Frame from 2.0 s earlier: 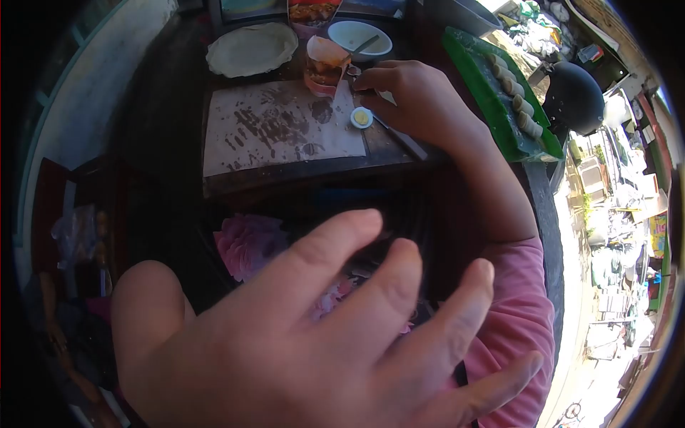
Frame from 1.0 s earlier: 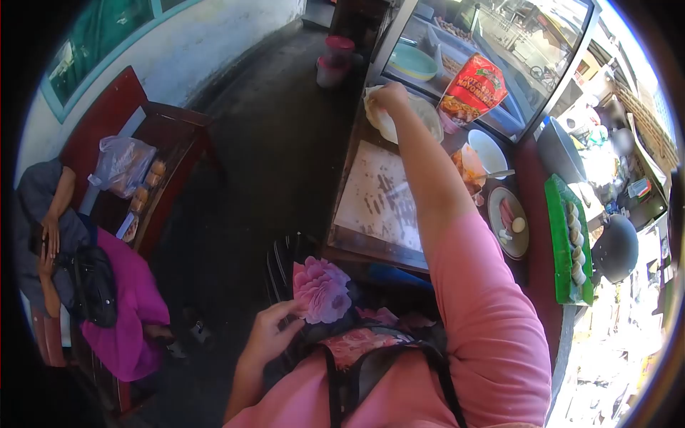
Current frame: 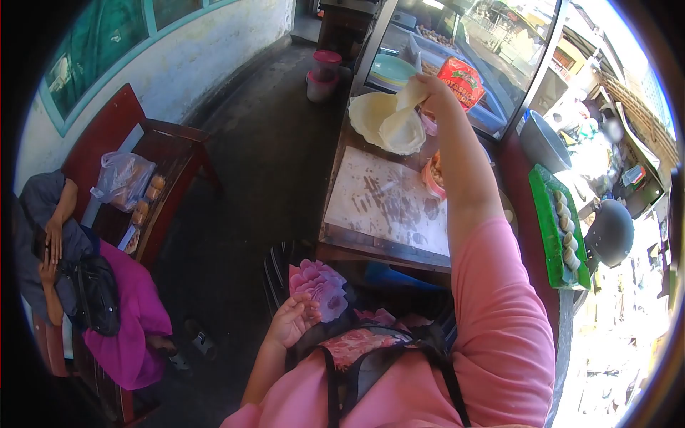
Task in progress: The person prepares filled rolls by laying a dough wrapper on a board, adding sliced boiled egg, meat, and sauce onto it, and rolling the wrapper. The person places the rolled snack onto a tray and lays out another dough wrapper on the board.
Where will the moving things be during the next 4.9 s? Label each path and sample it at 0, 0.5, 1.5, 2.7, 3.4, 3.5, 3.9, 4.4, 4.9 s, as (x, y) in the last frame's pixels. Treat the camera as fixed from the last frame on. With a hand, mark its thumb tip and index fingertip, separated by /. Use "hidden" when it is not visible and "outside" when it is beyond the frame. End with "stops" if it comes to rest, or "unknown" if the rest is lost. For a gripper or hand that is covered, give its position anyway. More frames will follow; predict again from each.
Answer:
round dough wrapper: (402, 121) (475, 84) (430, 233) (385, 202) (377, 198) stops
left hand: (300, 304)/(306, 295) (312, 303)/(315, 295) (406, 227)/(403, 221) (360, 212)/(359, 201) (341, 185)/(346, 176) (342, 187)/(346, 177) (349, 197)/(351, 187) (351, 198)/(352, 190) (353, 198)/(353, 192)
right hand: (415, 73)/(409, 77) (499, 46)/(483, 49) (476, 238)/(473, 219) (427, 220)/(425, 213) (420, 191)/(418, 187) (427, 196)/(423, 191) (503, 224)/(502, 216) (498, 233)/(500, 229) (491, 232)/(493, 227)

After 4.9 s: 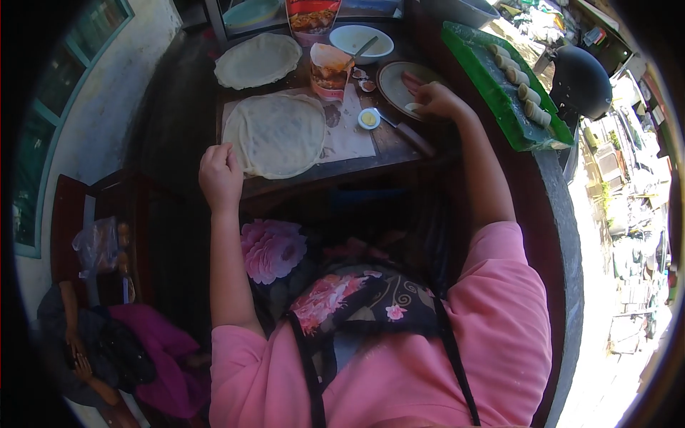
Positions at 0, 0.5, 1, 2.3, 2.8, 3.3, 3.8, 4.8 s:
boiled egg wedge: (413, 107) (330, 116) (272, 144) stops
pink sausage strip: (411, 83) (411, 83) (411, 83) (413, 84) (412, 86) (412, 85) (284, 141) (272, 153)
metal spoon: (365, 47) (365, 47) (365, 47) (365, 47) (365, 47) (365, 47) (365, 47) (341, 72)
left hand: (231, 151)/(230, 146) (230, 154)/(229, 147) (229, 152)/(229, 146) (230, 152)/(230, 147) (230, 151)/(230, 147) (230, 152)/(230, 147) (230, 153)/(230, 148) (340, 106)/(303, 76)
right hand: (418, 113)/(420, 106) (341, 120)/(336, 108) (281, 145)/(279, 136) (407, 73)/(417, 85) (407, 74)/(419, 82) (405, 79)/(418, 86) (295, 138)/(300, 129) (342, 78)/(344, 72)

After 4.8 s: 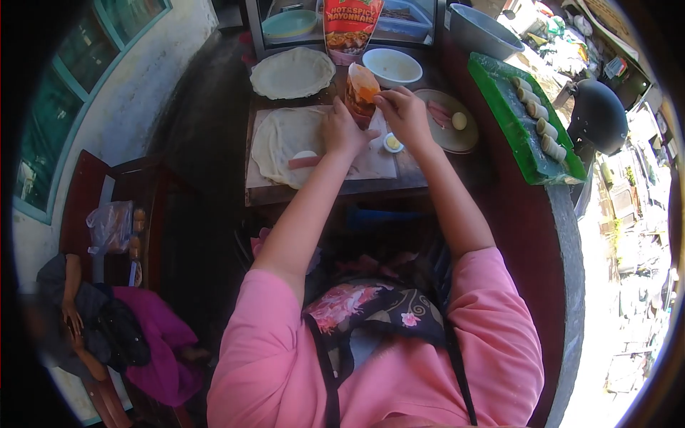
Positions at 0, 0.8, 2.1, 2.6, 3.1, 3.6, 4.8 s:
metal spoon: (376, 95) (401, 94) (326, 146) (401, 86) (392, 92) (310, 158) (366, 105)
cut-open orange sauce pouch: (361, 95) (384, 100) (343, 111) stops
left hand: (371, 126)/(339, 94) (381, 129)/(366, 109) (283, 189)/(284, 177) (289, 189)/(290, 181) unknown
right hand: (377, 101)/(378, 96) (404, 94)/(406, 94) (362, 154)/(358, 147) (426, 79)/(421, 83) (423, 81)/(416, 84) (348, 167)/(347, 159) (322, 187)/(321, 172)

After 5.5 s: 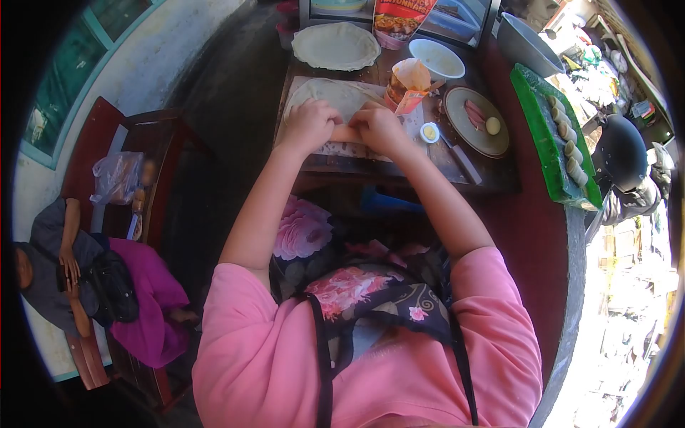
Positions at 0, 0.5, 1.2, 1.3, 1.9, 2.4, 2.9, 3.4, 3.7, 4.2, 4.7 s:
round dough wrapper: (340, 112) (337, 111) (336, 107) (329, 105) (339, 99) (341, 104) (339, 95) (333, 88) (333, 77) (322, 137) (324, 156)
left hand: (334, 120)/(334, 118) (339, 130)/(331, 121) (293, 129)/(291, 122) (292, 126)/(290, 120) (346, 114)/(356, 108) (330, 127)/(338, 104) (331, 91)/(329, 90) (317, 84)/(314, 88) (312, 79)/(328, 85) (309, 129)/(324, 114) (307, 148)/(326, 131)
right hand: (357, 124)/(353, 122) (351, 129)/(353, 119) (381, 114)/(378, 109) (367, 103)/(361, 98) (363, 106)/(366, 91) (353, 128)/(352, 106) (353, 96)/(351, 89) (337, 102)/(339, 85) (330, 90)/(340, 77) (356, 123)/(361, 118) (352, 155)/(361, 153)

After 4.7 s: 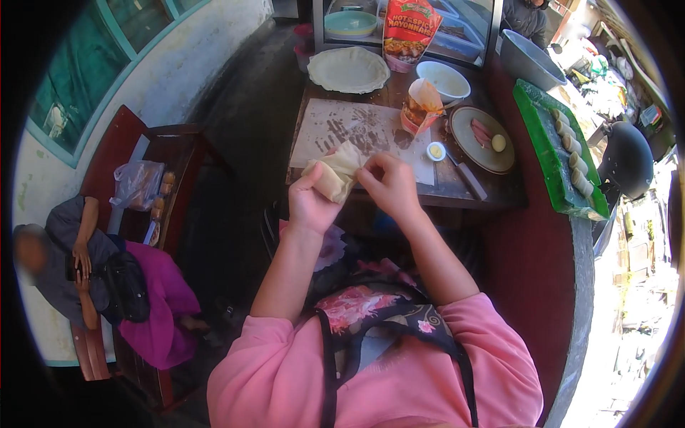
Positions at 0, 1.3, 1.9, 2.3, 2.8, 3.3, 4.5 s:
round dough wrapper: (335, 173) (337, 204) (342, 223) (329, 222) (332, 216) (329, 223) (338, 208)
left hand: (319, 163)/(337, 149) (325, 191)/(341, 186) (332, 207)/(352, 201) (320, 205)/(338, 197) (323, 200)/(341, 191) (318, 208)/(339, 198) (339, 201)/(341, 184)
right hand: (360, 171)/(368, 170) (358, 185)/(355, 188) (461, 88)/(449, 81) (429, 86)/(426, 85) (447, 94)/(440, 92) (446, 88)/(437, 82) (356, 212)/(359, 210)

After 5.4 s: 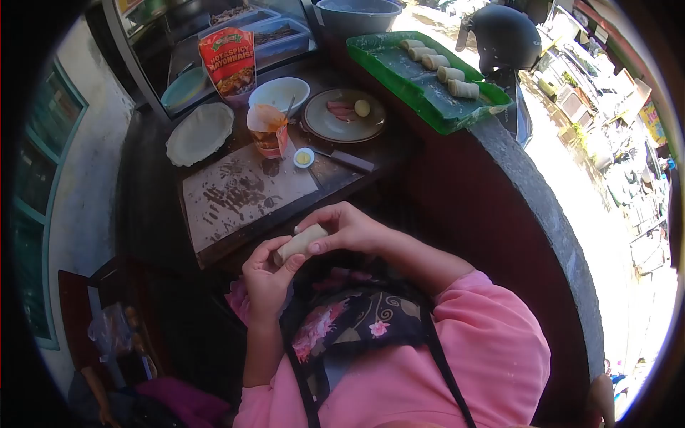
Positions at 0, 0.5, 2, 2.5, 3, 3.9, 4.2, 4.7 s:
round dough wrapper: (301, 244) (470, 81) (460, 105) stops
round dough wrapper: (200, 134) (200, 134) (200, 139) (203, 138) (206, 134) (191, 143) (238, 160) (211, 221)
left hand: (302, 256)/(291, 238) (265, 266)/(258, 253) (256, 295)/(263, 285) unknown
right hand: (311, 250)/(297, 226) (476, 75)/(479, 71) (181, 129)/(176, 129) (178, 130)/(176, 130) (190, 135)/(191, 132) (168, 122)/(173, 115) (159, 115)/(165, 111) (231, 255)/(229, 251)

